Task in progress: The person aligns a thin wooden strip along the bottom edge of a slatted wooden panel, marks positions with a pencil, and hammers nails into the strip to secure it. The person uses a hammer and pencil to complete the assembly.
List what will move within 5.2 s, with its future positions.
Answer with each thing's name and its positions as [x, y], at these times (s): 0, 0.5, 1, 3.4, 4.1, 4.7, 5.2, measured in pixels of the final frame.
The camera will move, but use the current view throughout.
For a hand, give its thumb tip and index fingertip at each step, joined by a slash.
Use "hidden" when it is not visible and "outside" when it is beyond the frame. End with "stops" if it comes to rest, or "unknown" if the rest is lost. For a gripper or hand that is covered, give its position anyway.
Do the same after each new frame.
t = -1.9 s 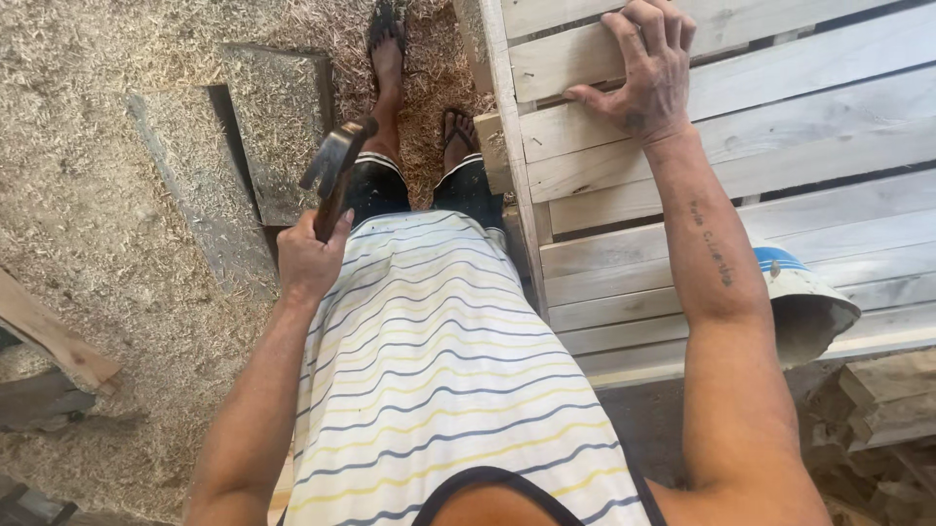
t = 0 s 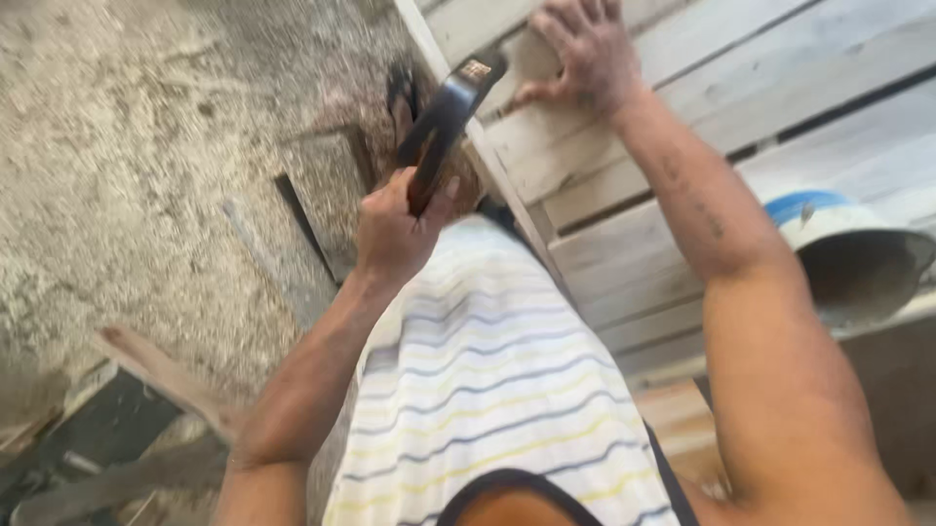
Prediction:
claw hammer with wooden handle: [439, 143] [431, 162] [418, 105] [435, 148] [438, 116] [446, 124] [502, 75]
left hand: [448, 174]/[429, 162] [447, 171]/[421, 173] [421, 137]/[402, 149] [436, 182]/[420, 179] [435, 156]/[415, 158] [426, 160]/[409, 157] [490, 135]/[474, 113]

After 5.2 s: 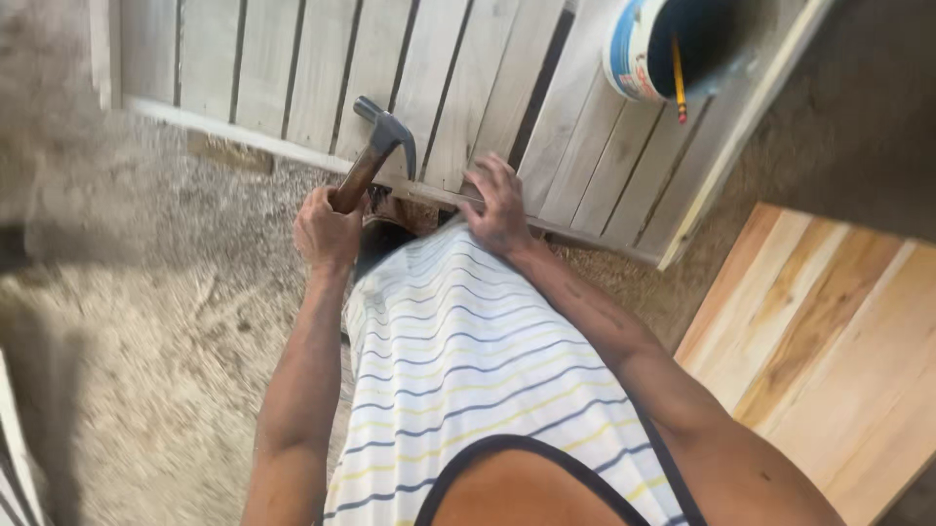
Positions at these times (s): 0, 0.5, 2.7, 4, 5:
claw hammer with wooden handle: [366, 164] [339, 127] [245, 98] stops
left hand: [363, 203]/[339, 202] [373, 162]/[359, 151] [287, 170]/[276, 165] [482, 133]/[469, 130] [489, 150]/[482, 163]
right hand: [458, 210]/[468, 180] [540, 249]/[557, 235] unknown

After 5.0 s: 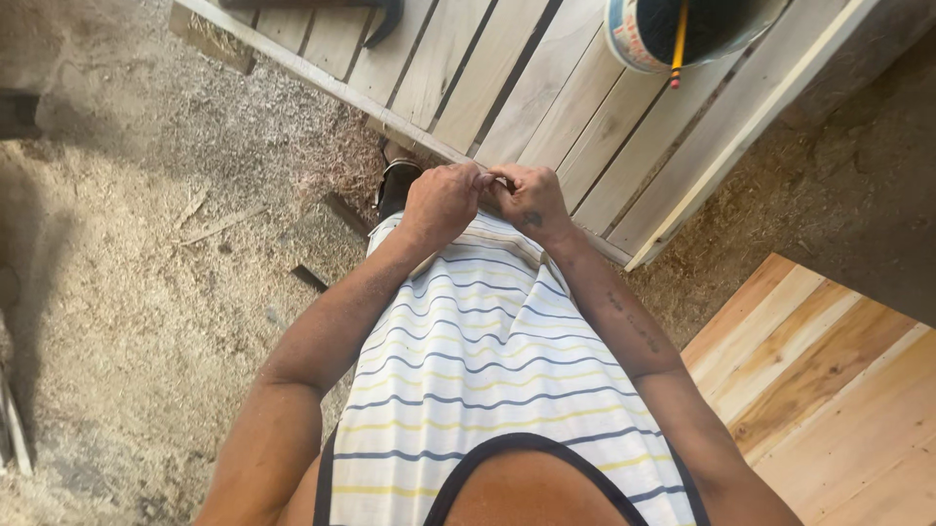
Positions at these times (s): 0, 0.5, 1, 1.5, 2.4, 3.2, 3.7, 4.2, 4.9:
claw hammer with wooden handle: [329, 4] [385, 65] [340, 96] [364, 141] [386, 160] [400, 156] [423, 159] [437, 167] [451, 149]
left hand: [481, 174]/[472, 184] [376, 64]/[358, 57] [363, 91]/[359, 88] [405, 170]/[392, 160] [434, 180]/[428, 165] [438, 185]/[430, 195] [449, 199]/[438, 203] [442, 202]/[429, 198] [470, 188]/[469, 183]
right hand: [491, 180]/[486, 171] [494, 161]/[494, 155] [452, 136]/[451, 136] [445, 125]/[448, 138] [469, 152]/[420, 184] [477, 149]/[470, 147] [481, 140]/[482, 149] [475, 145]/[477, 140] [456, 207]/[462, 179]

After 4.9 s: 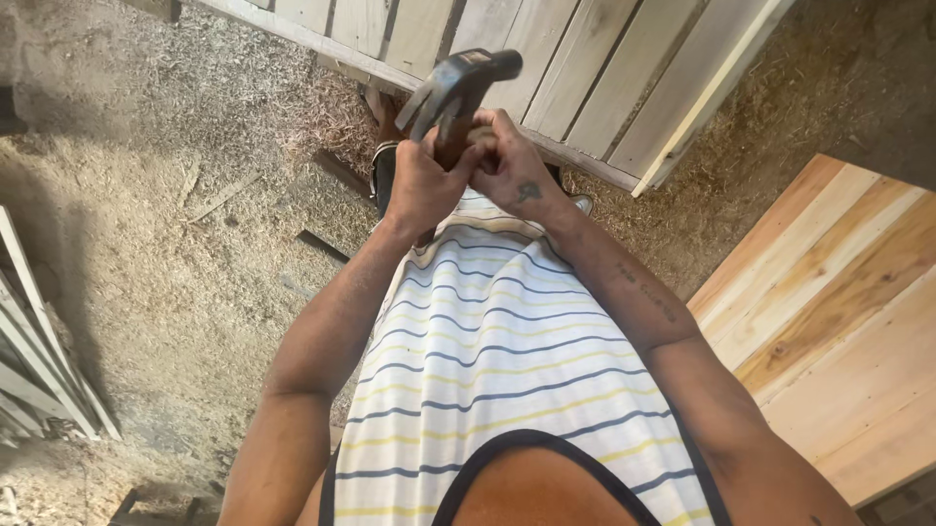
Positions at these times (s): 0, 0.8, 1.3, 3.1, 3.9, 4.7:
claw hammer with wooden handle: [453, 124] [447, 138] [482, 144] [412, 137] [481, 153] [467, 125]
left hand: [477, 152]/[474, 145] [466, 161]/[451, 167] [481, 167]/[464, 159] [438, 159]/[427, 156] [480, 184]/[460, 184] [463, 159]/[453, 145]
right hand: [461, 171]/[464, 136] [507, 100]/[503, 98] [510, 101]/[501, 98] outside [537, 124]/[528, 124] [565, 85]/[555, 84]

